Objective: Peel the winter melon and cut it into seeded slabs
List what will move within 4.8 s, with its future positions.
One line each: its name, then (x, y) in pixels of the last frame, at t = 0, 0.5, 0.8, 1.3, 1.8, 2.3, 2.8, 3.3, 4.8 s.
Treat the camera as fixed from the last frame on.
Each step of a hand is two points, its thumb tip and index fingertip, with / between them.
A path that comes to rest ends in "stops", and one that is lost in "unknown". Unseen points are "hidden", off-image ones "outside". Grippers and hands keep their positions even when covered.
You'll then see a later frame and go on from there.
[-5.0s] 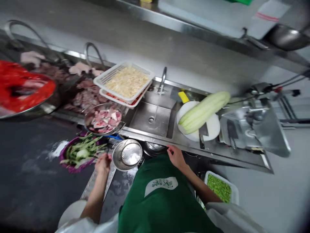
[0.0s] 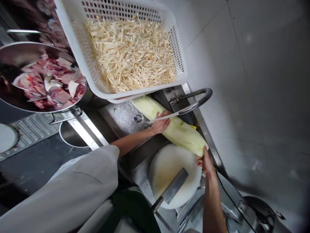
peeled winter melon: (173, 128) (165, 122) (165, 122) (165, 123) (163, 120) (167, 123) (168, 126) (162, 139) (170, 122)
curved steel faucet spout: (207, 92) (206, 91) (212, 96) stops
left hand: (168, 121)/(171, 115) (167, 122)/(169, 121) (183, 138)/(188, 133) (169, 117)/(170, 113) (151, 116)/(148, 114) (156, 118)/(162, 123) (158, 121)/(166, 129) (150, 129)/(151, 137) (149, 118)/(149, 114)
right hand: (202, 145)/(197, 153) (194, 109)/(188, 108) (198, 119)/(201, 124) (196, 136)/(198, 131) (189, 131)/(190, 128) (200, 147)/(202, 142) (200, 151)/(202, 146) (185, 169)/(186, 167) (162, 129)/(164, 119)

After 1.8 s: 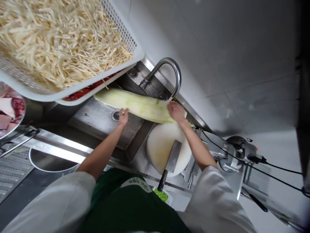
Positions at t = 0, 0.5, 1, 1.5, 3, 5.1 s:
peeled winter melon: (140, 106) (147, 108) (148, 110) (146, 123) (148, 106) (148, 106)
left hand: (128, 108)/(125, 107) (134, 108)/(143, 110) (137, 109)/(148, 114) (131, 119)/(136, 126) (126, 109)/(125, 106) (99, 145)/(102, 143)
right hand: (167, 107)/(168, 104) (180, 116)/(183, 111) (181, 119)/(183, 115) (173, 139)/(176, 137) (142, 114)/(141, 104) (151, 105)/(160, 99)

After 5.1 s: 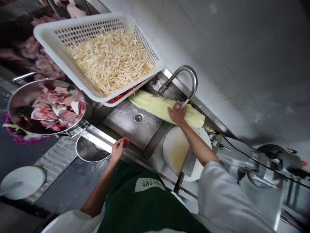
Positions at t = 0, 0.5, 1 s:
left hand: (125, 139)/(127, 139) (128, 140)/(129, 140) (131, 145)/(132, 145)
right hand: (168, 108)/(177, 102) (189, 114)/(195, 109) (175, 111)/(182, 105)

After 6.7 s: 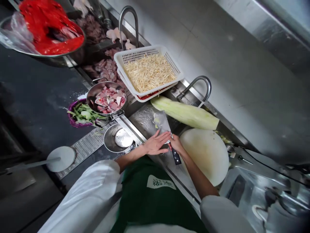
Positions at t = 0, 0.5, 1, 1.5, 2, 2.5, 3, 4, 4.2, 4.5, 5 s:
peeled winter melon: (185, 113) (185, 113) (185, 113) (185, 113) (194, 113) (192, 114) (190, 113) (193, 121) (189, 126) (175, 135) (166, 131)
black-handled cleaver: (163, 126) (147, 131) (118, 111) (199, 158) (204, 167) (203, 165) (203, 166) (204, 169) (205, 169) (206, 169) (220, 173)
left hand: (169, 150)/(173, 135) (155, 155)/(155, 136) (66, 103)/(67, 100) (157, 106)/(160, 108) (217, 128)/(219, 119) (214, 114)/(210, 113) (216, 116)/(209, 116) (205, 125)/(202, 121) (199, 129)/(196, 124) (178, 143)/(178, 140) (168, 139)/(168, 136)
right hand: (166, 133)/(168, 138) (151, 142)/(153, 143) (126, 123)/(129, 125) (197, 176)/(199, 177) (198, 178)/(198, 179) (197, 177)/(199, 178) (198, 180)/(202, 176) (201, 183)/(204, 180) (201, 183)/(205, 180) (201, 183)/(205, 180) (217, 186)/(211, 189)

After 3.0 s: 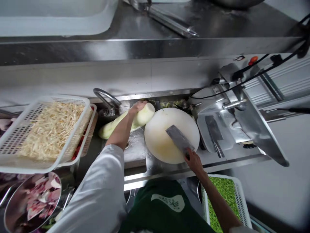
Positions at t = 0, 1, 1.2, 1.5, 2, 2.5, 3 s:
peeled winter melon: (127, 121) (127, 130) (129, 136) (130, 153) (125, 156) stops
black-handled cleaver: (180, 141) (183, 141) (183, 142) (184, 140) (191, 135) (161, 132) (197, 136)
left hand: (147, 101)/(146, 104) (140, 121)/(138, 119) (138, 131)/(136, 127) (137, 157)/(139, 152) (130, 161)/(132, 157) (105, 199)/(108, 193) (110, 196)/(112, 191)
right hand: (186, 156)/(186, 149) (189, 155)/(191, 149) (189, 155)/(191, 149) (189, 155)/(191, 148) (196, 148)/(197, 152) (161, 140)/(163, 146) (197, 142)/(197, 149)

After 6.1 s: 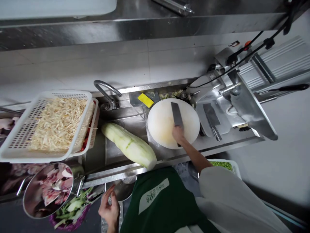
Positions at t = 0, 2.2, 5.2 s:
black-handled cleaver: (177, 116) (189, 130) (182, 134)
gray rectangular whetstone: (136, 98) (144, 99) (102, 147)
left hand: (113, 192)/(114, 188) (157, 108)/(156, 110) (76, 160)/(72, 161)
right hand: (173, 131)/(174, 131) (191, 149)/(188, 142) unknown

